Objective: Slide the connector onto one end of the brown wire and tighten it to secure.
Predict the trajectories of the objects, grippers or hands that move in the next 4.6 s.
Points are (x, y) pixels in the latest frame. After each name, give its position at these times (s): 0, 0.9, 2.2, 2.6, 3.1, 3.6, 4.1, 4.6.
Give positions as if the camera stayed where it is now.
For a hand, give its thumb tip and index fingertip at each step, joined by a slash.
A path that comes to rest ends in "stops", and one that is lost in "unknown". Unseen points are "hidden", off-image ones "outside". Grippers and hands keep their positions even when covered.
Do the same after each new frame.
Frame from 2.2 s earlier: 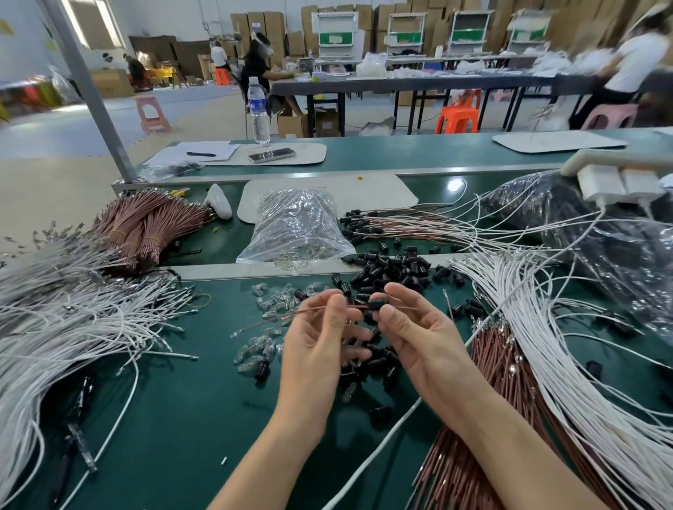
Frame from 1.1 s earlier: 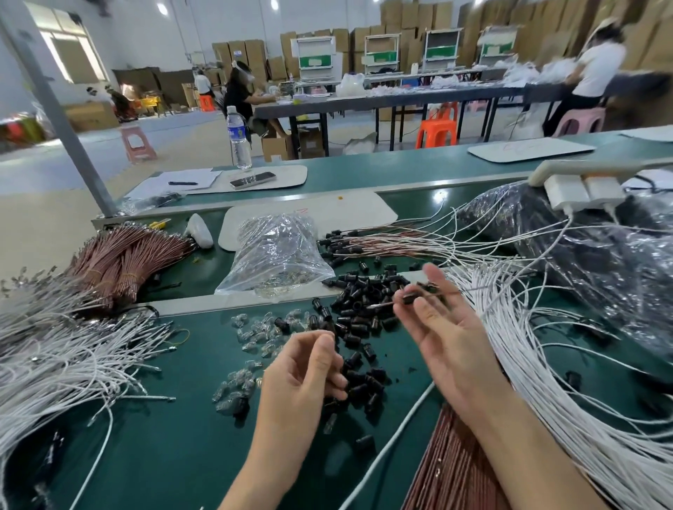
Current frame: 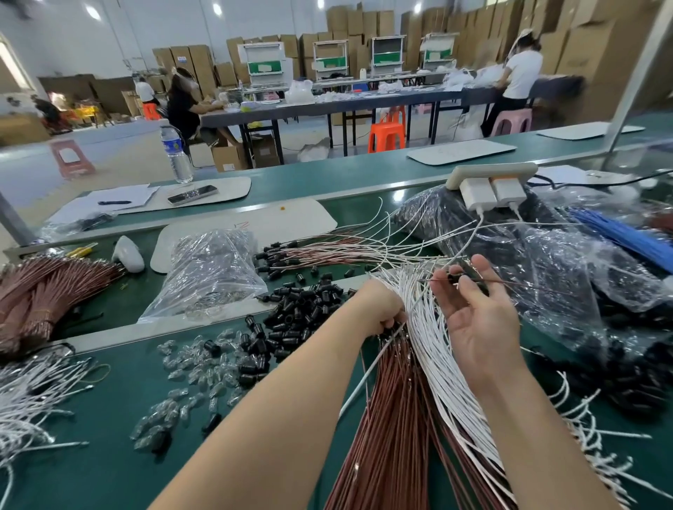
brown wire: (494, 281) (346, 309) (334, 315) (331, 318) (327, 322) (317, 330) (297, 339) (300, 341)
black connector: (455, 279) (312, 306) (309, 318) (307, 321) (302, 324) (289, 332) (267, 349) (267, 349)
white wire: hidden (232, 293) (161, 360) (157, 361) (145, 368) (136, 372) (120, 400) (114, 404)
left hand: (390, 307)/(396, 317) (171, 268)/(185, 266) (176, 355)/(187, 352) (178, 356)/(188, 355) (186, 353)/(193, 349) (177, 351)/(185, 349) (217, 355)/(224, 360) (219, 360)/(228, 355)
right hand: (460, 278)/(467, 254) (317, 301)/(309, 278) (310, 325)/(307, 299) (309, 327)/(308, 305) (305, 328)/(306, 306) (291, 339)/(294, 311) (268, 357)/(269, 326) (268, 357)/(270, 328)

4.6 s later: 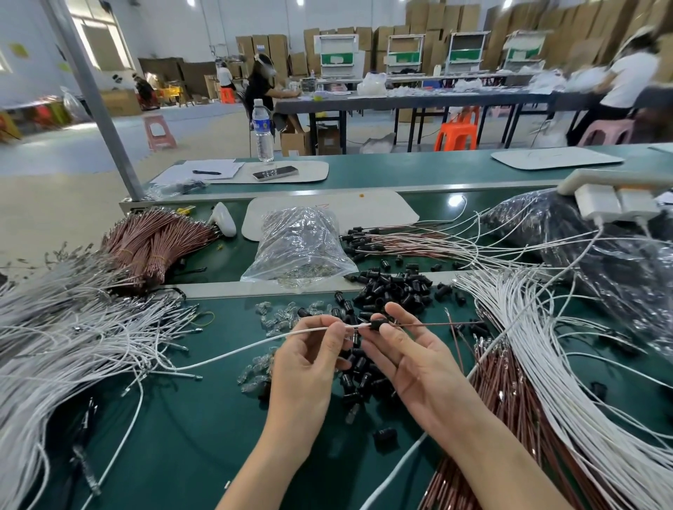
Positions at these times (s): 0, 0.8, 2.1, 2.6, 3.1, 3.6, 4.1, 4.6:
brown wire: (412, 324) (404, 333) (406, 331) (405, 331) (403, 333) (410, 341) (407, 334) (408, 335)
black connector: (377, 325) (364, 332) (369, 326) (364, 328) stops
white wire: (247, 347) (241, 356) (236, 376) (237, 378) (235, 381) (241, 364) (250, 364) (258, 361)
left hand: (339, 326)/(342, 324) (346, 328)/(352, 334) (350, 329)/(352, 326) (351, 330)/(358, 327) (348, 328)/(353, 322) (346, 329)/(353, 328) (353, 333)/(358, 323) (358, 335)/(360, 329)
right hand: (382, 333)/(378, 306) (368, 340)/(365, 315) (377, 330)/(375, 308) (372, 334)/(366, 315) (367, 337)/(363, 316) (364, 340)/(357, 319) (375, 328)/(361, 326) (373, 329)/(360, 331)

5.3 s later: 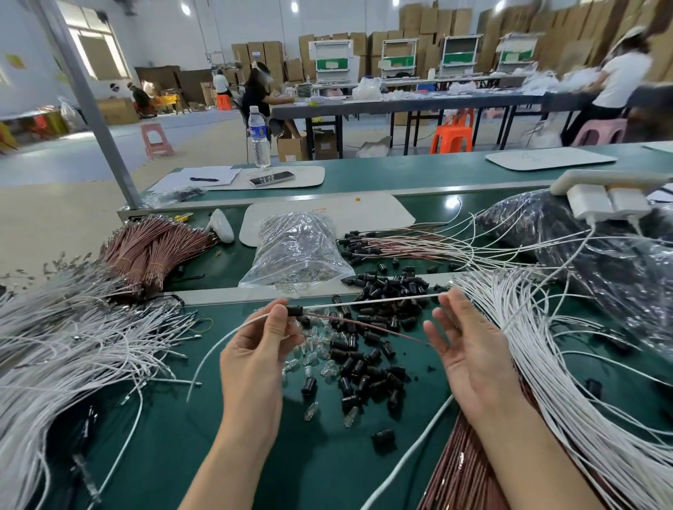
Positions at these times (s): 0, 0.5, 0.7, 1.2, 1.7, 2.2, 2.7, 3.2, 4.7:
brown wire: (334, 319) (326, 317) (326, 315) (324, 318) (295, 313) (387, 336) (406, 331) (415, 331) (440, 325)
black connector: (294, 310) (317, 315) (320, 313) (289, 313) (261, 306) (352, 333) (363, 337) (362, 338) (371, 336)
white wire: (303, 308) (299, 315) (308, 315) (311, 308) (376, 296) (439, 310) (452, 313) (450, 312) (460, 308)
left hand: (281, 311)/(289, 306) (266, 314)/(275, 311) (303, 321)/(308, 310) (276, 315)/(284, 308) (250, 310)/(259, 307) (344, 334)/(354, 325) (353, 343)/(361, 345) stops
right hand: (452, 295)/(442, 293) (457, 293)/(442, 291) (446, 301)/(438, 288) (460, 297)/(452, 283) (521, 285)/(521, 275) (354, 336)/(344, 314) (368, 333)/(350, 318) (366, 335)/(346, 322) (375, 339)/(356, 320)

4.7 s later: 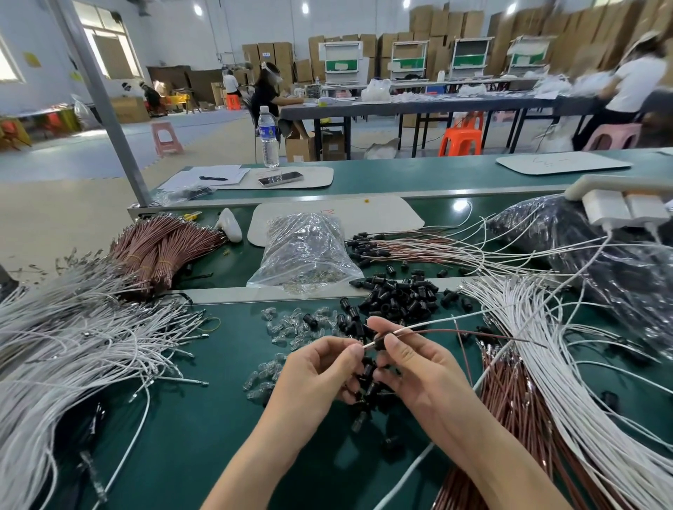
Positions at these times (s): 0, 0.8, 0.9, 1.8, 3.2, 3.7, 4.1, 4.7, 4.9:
brown wire: (452, 331) (448, 330) (448, 328) (436, 314) (464, 320) (461, 326) (458, 327) (462, 330) (463, 328)
black connector: (381, 341) (387, 341) (391, 338) (389, 340) (413, 327) stops
white wire: (473, 314) (476, 320) (479, 321) (472, 305) (485, 316) (487, 325) stops
left hand: (359, 348)/(368, 352) (362, 351)/(369, 356) (357, 348)/(370, 357) (364, 357)/(373, 365) (272, 331)/(268, 335) (370, 352)/(379, 341) (372, 350)/(380, 338) stops
right hand: (385, 344)/(366, 324) (374, 351)/(370, 327) (373, 349)/(370, 330) (369, 349)/(369, 330) (397, 332)/(388, 340) (395, 327)/(383, 340) (389, 331)/(376, 340) stops

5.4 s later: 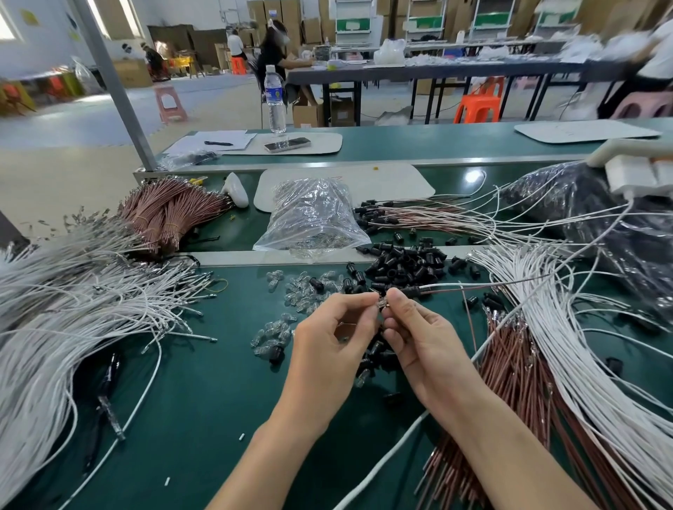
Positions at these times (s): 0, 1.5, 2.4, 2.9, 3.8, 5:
brown wire: (465, 288) (447, 283) (443, 291) (449, 301) (443, 299) (458, 296)
black connector: (409, 292) (397, 295) (395, 300) (398, 302) (389, 304) (376, 312)
white wire: (489, 284) (479, 281) (474, 285) (480, 290) (474, 292) (476, 292)
small clear bulb: (380, 305) (373, 311) (372, 315) (373, 313) (368, 311) (363, 316)
left hand: (373, 312)/(381, 296) (366, 312)/(373, 302) (368, 315)/(376, 304) (371, 318)/(379, 305) (367, 321)/(366, 310) (366, 325)/(367, 305)
right hand: (391, 293)/(380, 304) (382, 305)/(374, 287) (381, 312)/(369, 293) (380, 315)/(370, 293) (377, 313)/(371, 296) (390, 296)/(385, 302)

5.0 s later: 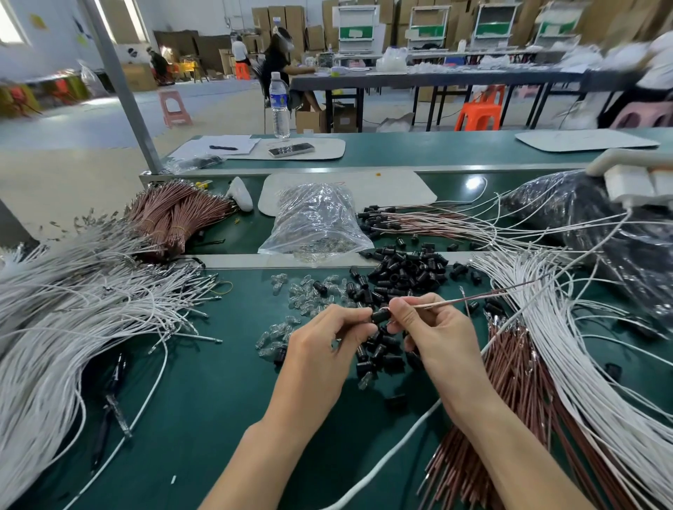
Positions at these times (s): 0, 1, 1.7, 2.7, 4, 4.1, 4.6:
brown wire: (461, 300) (452, 303) (451, 309) (452, 317) (455, 321) (446, 314) (459, 314)
black connector: (381, 314) (379, 312) (368, 320) (348, 314) (354, 314) (371, 313) (376, 313)
white wire: (478, 297) (475, 300) (474, 303) (472, 313) (473, 317) (474, 310) (480, 309)
small clear bulb: (368, 319) (369, 315) (355, 322) (338, 314) hidden hidden (363, 315)
left hand: (371, 328)/(372, 308) (366, 314)/(379, 303) (353, 313)/(381, 305) (366, 305)/(357, 314) (367, 311)/(363, 325) (363, 308)/(371, 323) (354, 308)/(366, 305)
right hand: (395, 299)/(389, 305) (389, 306)/(387, 301) (387, 318)/(393, 309) (382, 309)/(373, 312) (382, 304)/(356, 310) (385, 301)/(363, 304) (390, 303)/(376, 299)

